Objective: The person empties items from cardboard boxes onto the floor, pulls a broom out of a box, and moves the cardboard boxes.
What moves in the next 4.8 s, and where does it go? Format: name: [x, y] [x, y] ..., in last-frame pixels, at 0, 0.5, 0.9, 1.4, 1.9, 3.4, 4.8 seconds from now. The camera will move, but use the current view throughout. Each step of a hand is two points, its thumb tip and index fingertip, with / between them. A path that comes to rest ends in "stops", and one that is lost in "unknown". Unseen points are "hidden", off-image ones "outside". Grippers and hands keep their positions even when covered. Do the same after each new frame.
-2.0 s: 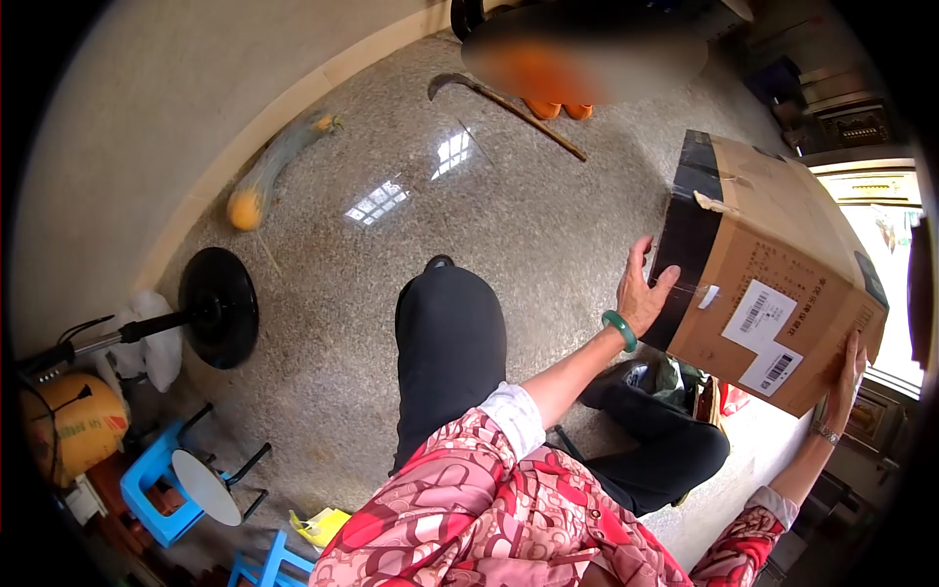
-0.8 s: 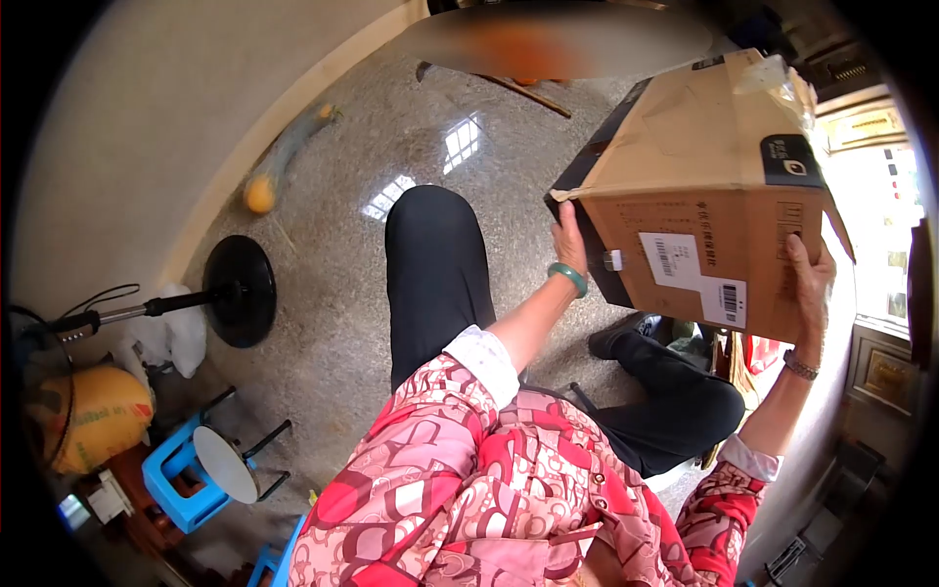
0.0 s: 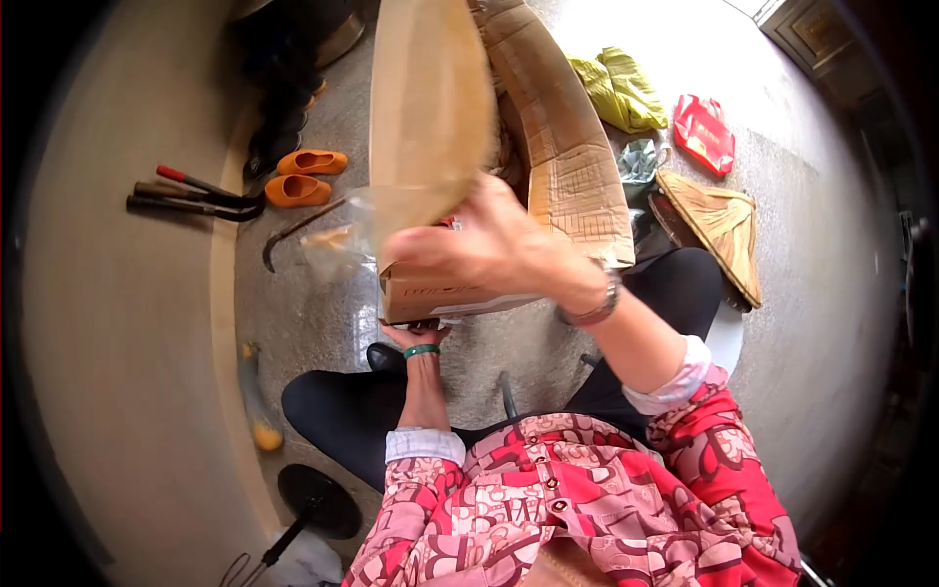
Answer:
brown cardboard box: [491, 161] [460, 152] [451, 195] [400, 223] [463, 206] [518, 197] [515, 211]
folded white bag bundle tied with string: hidden [420, 138] [420, 138] [420, 138] [420, 138] [546, 144] [695, 106]
bunch of red, blue and white plastic bags: hidden [457, 216] [457, 216] [457, 216] [457, 216] [457, 216] [511, 239]
left hand: [379, 317]/[411, 295] [375, 304]/[403, 286] [354, 338]/[366, 301] [305, 334]/[312, 314] [324, 298]/[305, 301] [407, 252]/[395, 243] [406, 251]/[393, 244]
right hand: [393, 255]/[413, 158] [406, 288]/[389, 193] [394, 344]/[378, 273] [486, 245]/[498, 232] [536, 283]/[547, 275] [543, 177]/[541, 164] [499, 266]/[501, 201]

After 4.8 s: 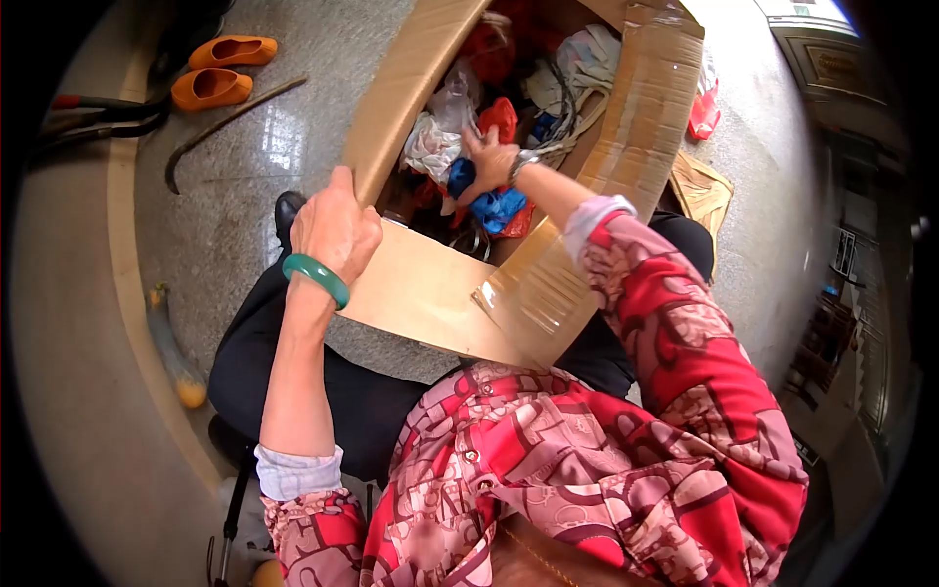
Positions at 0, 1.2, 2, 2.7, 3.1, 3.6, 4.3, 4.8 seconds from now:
brown cardboard box: [514, 169] [513, 187] [525, 174] [546, 150] [541, 140] [604, 164] [513, 39] [668, 6]
bunch of red, blue and white plastic bags: [477, 169] [705, 71] [862, 91] [783, 65] [660, 94] stops
left hand: [361, 208]/[344, 195] [356, 211]/[346, 190] [360, 211]/[343, 192] [362, 207]/[340, 188] [367, 205]/[349, 183] [422, 183]/[421, 152] [703, 89]/[693, 64] [763, 173]/[755, 151]
right hand: [464, 206]/[474, 127] [828, 65]/[818, 54] unknown

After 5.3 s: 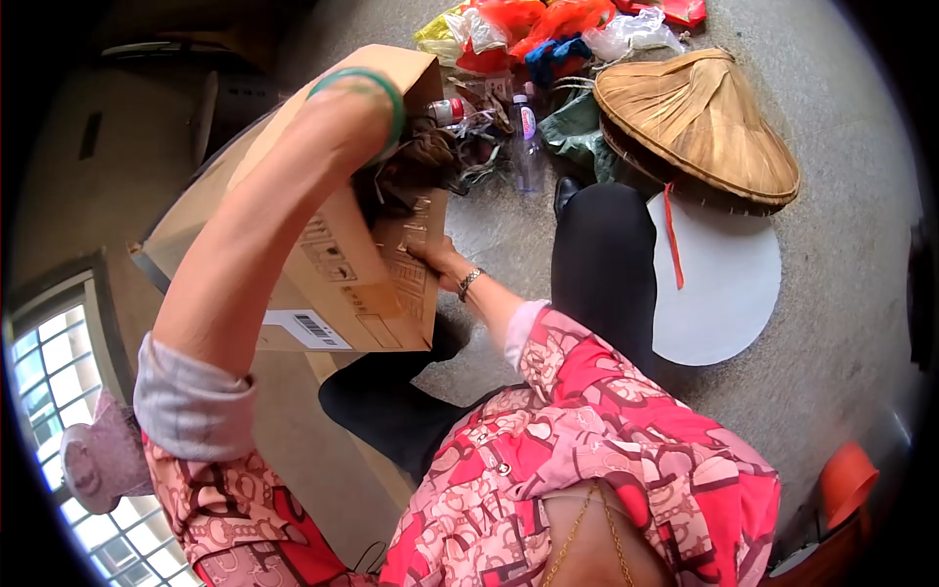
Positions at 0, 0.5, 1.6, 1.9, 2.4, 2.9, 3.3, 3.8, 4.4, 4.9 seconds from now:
brown cardboard box: [301, 213] [308, 231] [298, 264] [263, 301] [303, 285] [337, 288] [371, 308] [364, 300] [354, 301] [354, 302]
red plastic bag bunched with dark straps: [359, 161] [359, 161] [359, 161] [359, 161] [359, 161] [359, 161] [359, 161] [359, 161] [385, 256] [446, 292]
left hand: [351, 128]/[341, 132] [262, 229]/[251, 241] [203, 321]/[199, 322] [182, 365]/[175, 368] [211, 319]/[205, 326] [272, 359]/[270, 367] [346, 378]/[331, 372] [340, 337]/[313, 321] [378, 406]/[338, 376] [370, 395]/[335, 368]
right hand: [406, 243]/[408, 239] [396, 266]/[400, 248] [368, 284]/[368, 269] [357, 290]/[360, 268] [399, 241]/[403, 226] [417, 195]/[412, 170] [433, 208]/[420, 178] [401, 193]/[387, 159] [371, 255]/[345, 207] [425, 263]/[427, 256]

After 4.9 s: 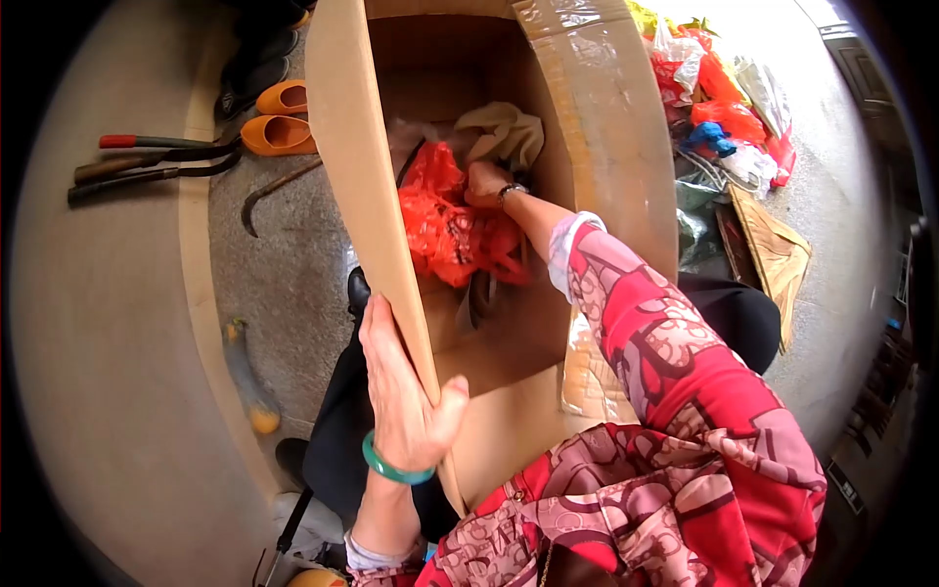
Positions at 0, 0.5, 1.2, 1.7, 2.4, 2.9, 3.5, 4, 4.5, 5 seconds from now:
brown cardboard box: [491, 227] [487, 246] [477, 256] [461, 256] [447, 210] [447, 211] [450, 217] [455, 266] [467, 259] [455, 202]
red plastic bag bunched with dark straps: [452, 220] [671, 73] [643, 102] stops
translucent white plastic bag: [418, 142] [418, 142] [418, 142] [418, 142] [422, 191] [441, 187] [434, 184] [665, 131] [468, 222] [482, 266]
left hand: [453, 380]/[381, 299] [404, 265]/[361, 206] [413, 277]/[365, 223] [422, 319]/[365, 242] [418, 314]/[351, 246] [413, 319]/[349, 236] [407, 302]/[350, 230] [391, 279]/[352, 227] [417, 276]/[371, 223] [440, 280]/[375, 211]
right hand: [469, 183]/[471, 175] [682, 35]/[676, 30] [479, 129]/[474, 112] [501, 165]/[502, 164] [428, 182]/[425, 145] [454, 158]/[459, 126] [424, 164]/[416, 168] [690, 99]/[678, 95] [459, 180]/[459, 178] [470, 233]/[470, 233]

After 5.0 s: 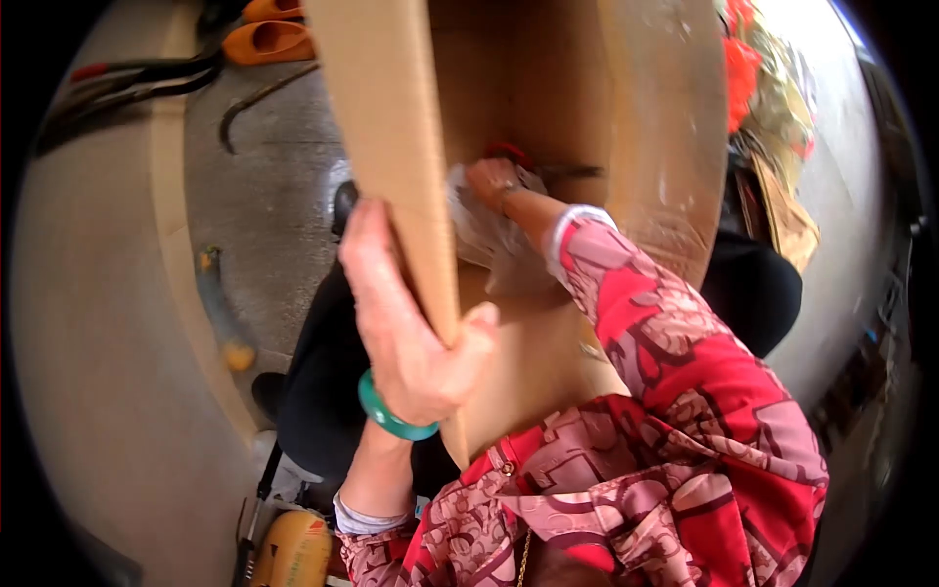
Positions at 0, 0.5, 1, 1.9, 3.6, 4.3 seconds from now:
brown cardboard box: [514, 198] [515, 244] [484, 276] [504, 179] [485, 267] [418, 205]
translucent white plastic bag: [491, 223] [497, 173] [496, 196] [811, 94] [762, 58] [762, 58]
left hand: [482, 312]/[386, 197] [472, 293]/[383, 193] [424, 309]/[346, 221] [360, 276]/[317, 187] [356, 278]/[313, 191] [324, 286]/[286, 239]
right hand: [481, 183]/[480, 182] [474, 113]/[479, 107] [491, 134]/[494, 131] [829, 136]/[842, 132] unknown

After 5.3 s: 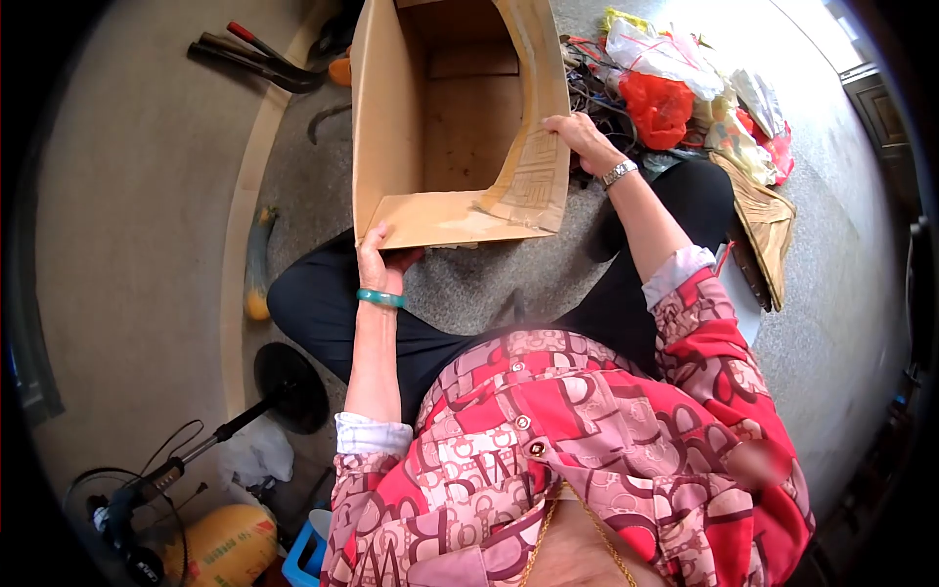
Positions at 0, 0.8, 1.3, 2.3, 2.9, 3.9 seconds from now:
brown cardboard box: [459, 125] [473, 106] [496, 93] [488, 52] [483, 67] [478, 63]
left hand: [382, 224]/[392, 213] [374, 203]/[390, 198] [404, 187]/[417, 181] [363, 134]/[378, 128] [388, 146]/[390, 148] [369, 151]/[378, 153]
right hand: [544, 123]/[541, 131] [550, 130]/[552, 131] [563, 137]/[564, 132] [551, 104]/[558, 108] [534, 129]/[551, 131] [523, 138]/[546, 133]

